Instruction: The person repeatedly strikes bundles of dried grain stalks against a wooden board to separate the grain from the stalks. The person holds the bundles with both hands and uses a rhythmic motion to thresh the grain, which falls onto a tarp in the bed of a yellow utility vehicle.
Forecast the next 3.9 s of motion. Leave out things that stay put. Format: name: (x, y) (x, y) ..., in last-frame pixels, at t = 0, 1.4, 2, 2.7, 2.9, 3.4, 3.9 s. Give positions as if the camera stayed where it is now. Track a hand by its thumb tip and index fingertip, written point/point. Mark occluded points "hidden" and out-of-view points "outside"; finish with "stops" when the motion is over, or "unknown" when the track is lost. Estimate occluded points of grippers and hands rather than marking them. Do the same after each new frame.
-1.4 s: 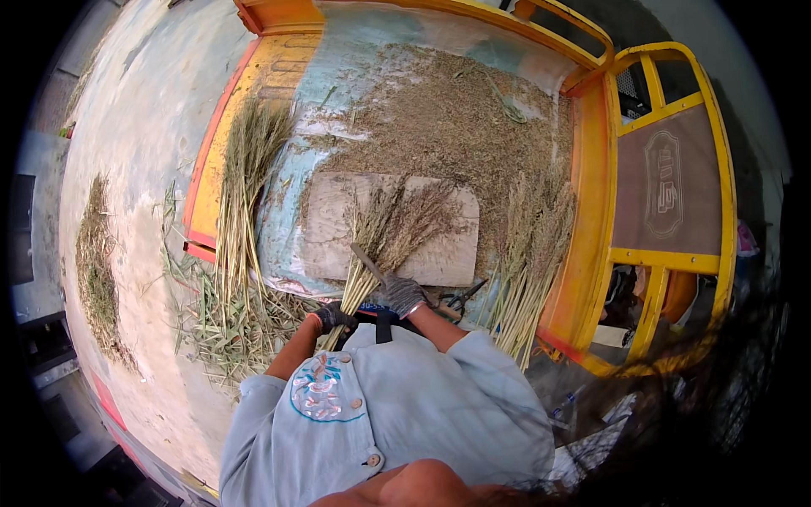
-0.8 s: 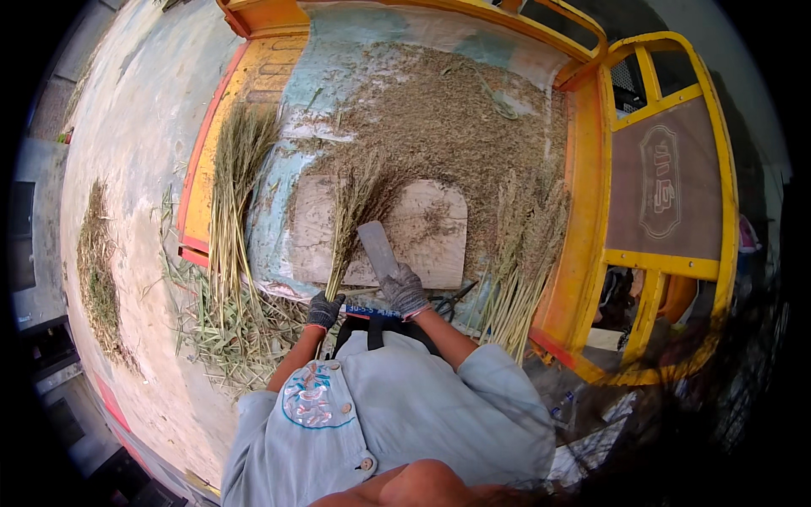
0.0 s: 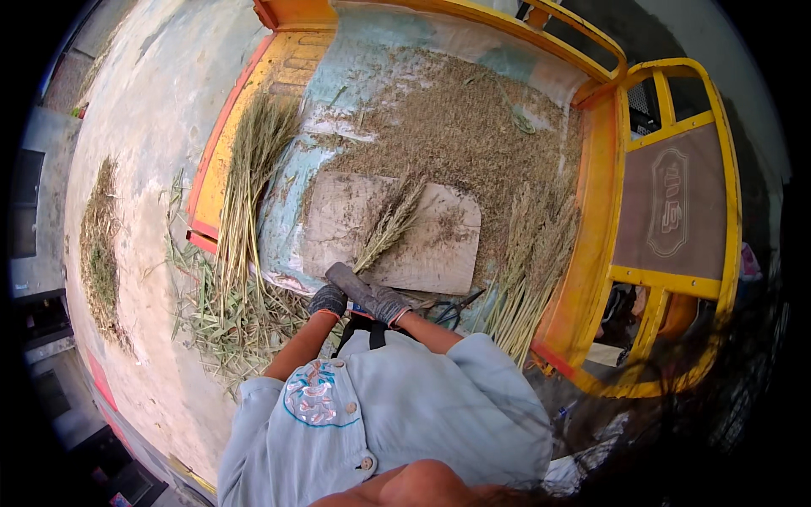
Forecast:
bundle of dried grain stalks: (369, 256) (369, 261) (363, 260) (415, 154) (431, 163) (384, 216) (377, 253)
broad knife with wooden handle: (364, 295) (435, 259) (380, 258) (446, 252) (445, 251) (449, 255) (469, 228)
left hand: (347, 292)/(337, 290) (342, 290)/(336, 288) (332, 291)/(326, 289) (383, 193)/(377, 184) (408, 176)/(405, 165) (380, 246)/(370, 250) (371, 283)/(360, 282)
right hand: (359, 297)/(362, 285) (412, 259)/(415, 251) (385, 271)/(397, 266) (442, 264)/(452, 267) (441, 264)/(451, 268) (441, 271)/(452, 273) (457, 226)/(463, 224)

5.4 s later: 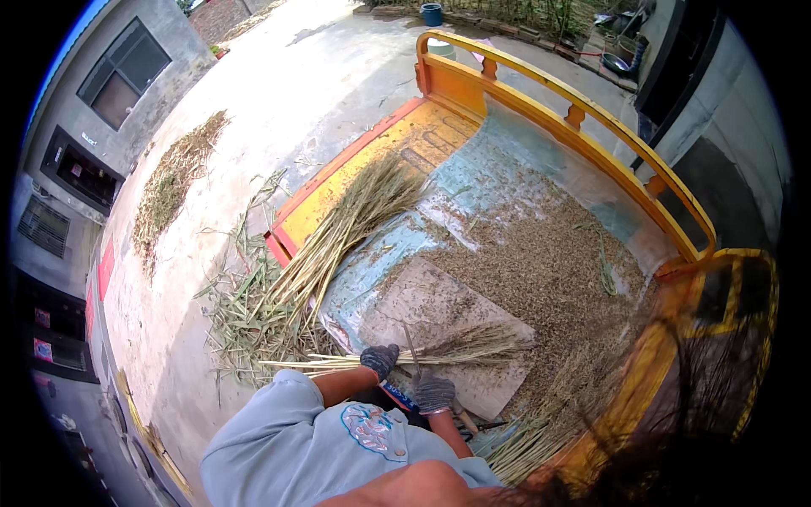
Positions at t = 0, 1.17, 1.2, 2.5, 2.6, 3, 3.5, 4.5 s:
bundle of dried grain stalks: (405, 359) (412, 358) (410, 358) (409, 355) (408, 357) (419, 363) (416, 360) (381, 363)
broad knife with wooden handle: (422, 378) (429, 380) (428, 379) (508, 359) (519, 362) (458, 377) (437, 391) (496, 347)
left hand: (391, 358)/(390, 354) (390, 366)/(385, 363) (388, 366)/(383, 363) (384, 363)/(381, 360) (389, 373)/(383, 371) (400, 389)/(390, 394) (407, 383)/(397, 386) (355, 391)/(349, 381)
right hand: (419, 378)/(432, 380) (427, 377)/(438, 380) (426, 377)/(435, 379) (497, 365)/(506, 369) (509, 365)/(516, 370) (454, 371)/(461, 372) (437, 389)/(447, 387) (493, 350)/(500, 355)

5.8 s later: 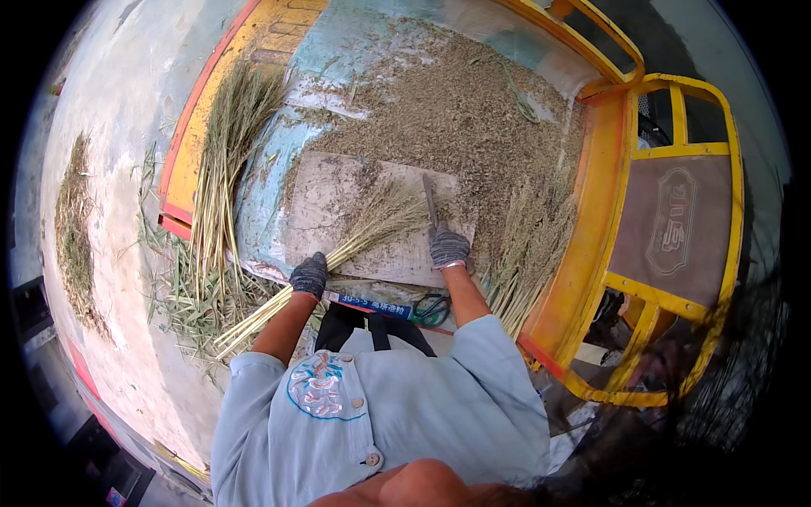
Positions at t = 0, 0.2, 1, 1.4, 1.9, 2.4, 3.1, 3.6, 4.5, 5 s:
bundle of dried grain stalks: (342, 252) (351, 254) (349, 248) (350, 250) (346, 254) (350, 252) (355, 260) (362, 256) (359, 254) (353, 255)
broad knife with wooden handle: (436, 223) (444, 236) (375, 272) (433, 225) (454, 222) (467, 236) (410, 273) (394, 284) (425, 243) (432, 242)
left hand: (319, 264)/(319, 262) (335, 285)/(333, 272) (327, 263)/(325, 262) (327, 264)/(326, 264) (326, 264)/(325, 263) (327, 264)/(326, 263) (353, 282)/(354, 278) (362, 273)/(352, 284) (355, 272)/(352, 277) (355, 270)/(350, 275)
right hand: (429, 230)/(440, 232) (439, 241)/(449, 245) (380, 272)/(386, 266) (424, 240)/(436, 242) (441, 232)/(452, 237) (458, 241)/(468, 247) (406, 290)/(413, 285) (389, 289)/(397, 284) (421, 258)/(434, 257) (426, 257)/(437, 257)

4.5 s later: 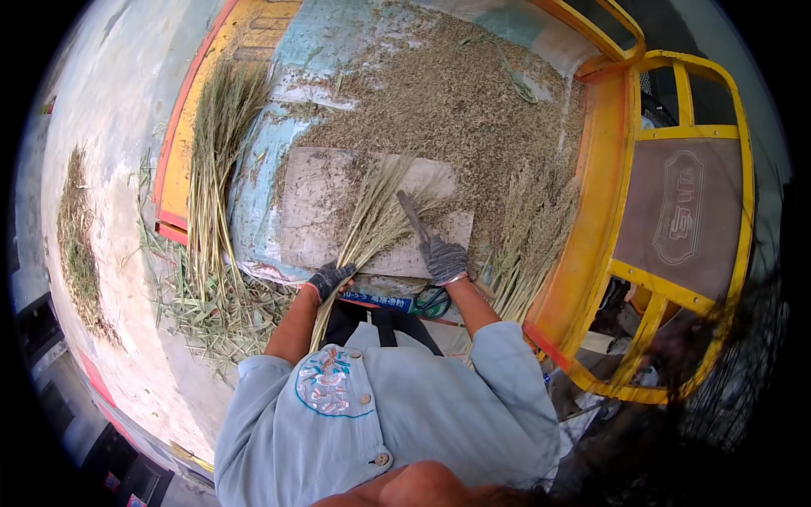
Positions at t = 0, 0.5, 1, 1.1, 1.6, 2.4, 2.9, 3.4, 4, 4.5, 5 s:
bundle of dried grain stalks: (356, 248) (349, 250) (330, 254) (326, 244) (354, 247) (343, 247) (345, 245) (346, 244) (347, 244) (361, 252) (362, 258)
broad knife with wooden handle: (423, 234) (430, 233) (452, 217) (453, 222) (401, 264) (438, 227) (405, 261) (404, 243) (456, 227) (405, 272) (411, 274)
left hand: (353, 266)/(350, 272) (353, 264)/(348, 269) (331, 282)/(328, 281) (335, 273)/(327, 262) (342, 265)/(334, 255) (326, 253)/(326, 252) (330, 247)/(331, 245) (329, 248)/(330, 246) (328, 248)/(328, 247) (360, 274)/(361, 269) (349, 264)/(340, 271)
right hand: (419, 249)/(433, 248) (424, 249)/(436, 248) (448, 226)/(461, 224) (448, 225)/(458, 224) (402, 281)/(410, 271) (431, 238)/(443, 241) (405, 273)/(417, 272) (402, 254)/(417, 253) (445, 239)/(456, 242) (405, 286)/(416, 283) (409, 295)/(415, 287)

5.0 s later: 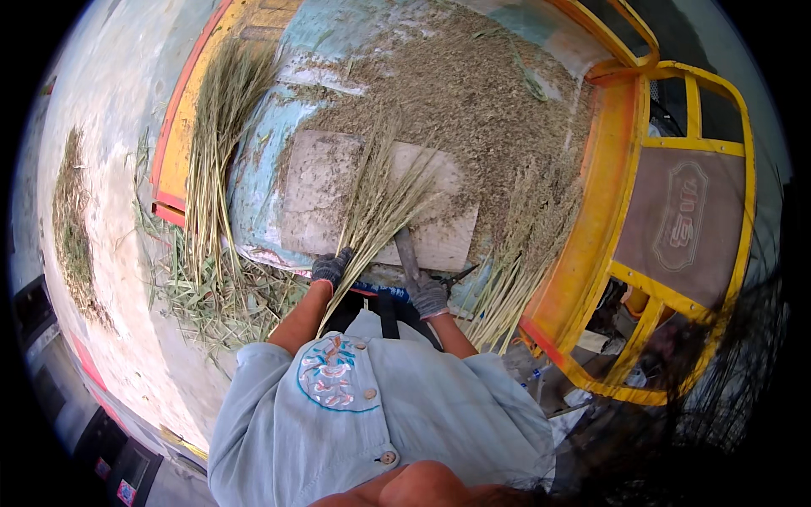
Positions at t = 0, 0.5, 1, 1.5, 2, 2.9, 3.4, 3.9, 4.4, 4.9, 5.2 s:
broad knife with wooden handle: (411, 264) (417, 269) (427, 263) (404, 253) (417, 222) (415, 244) stops
left hand: (350, 251)/(339, 258) (351, 250)/(360, 261) (358, 256)/(363, 275) (364, 260)/(371, 276) (362, 253)/(358, 274) (362, 277)/(351, 257) (357, 266)/(366, 262) (354, 261)/(355, 265) (356, 262)/(353, 263) (366, 271)/(352, 260) (372, 271)/(356, 264)
right hand: (408, 285)/(414, 276) (413, 284)/(423, 274) (418, 285)/(422, 272) (404, 267)/(414, 259) (418, 234)/(429, 229) (413, 255)/(426, 257) stops

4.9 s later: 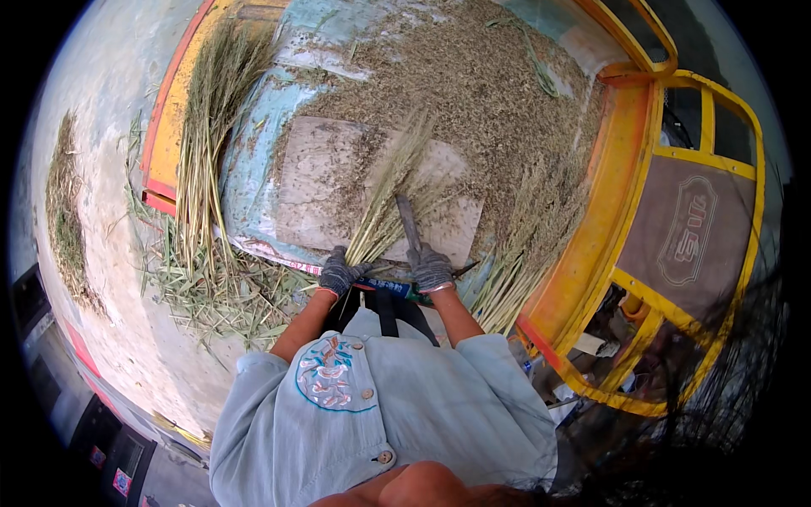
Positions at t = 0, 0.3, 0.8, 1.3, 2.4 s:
broad knife with wooden handle: (413, 238) (412, 237) (441, 178) (431, 191) (384, 242)
left hand: (364, 265)/(349, 253) (370, 265)/(353, 256) (367, 261)/(353, 269) (366, 262)/(352, 263) (350, 244)/(356, 258)
right hand: (410, 251)/(421, 251) (409, 249)/(421, 250) (435, 187)/(447, 185) (427, 204)/(438, 207) (379, 255)/(388, 248)

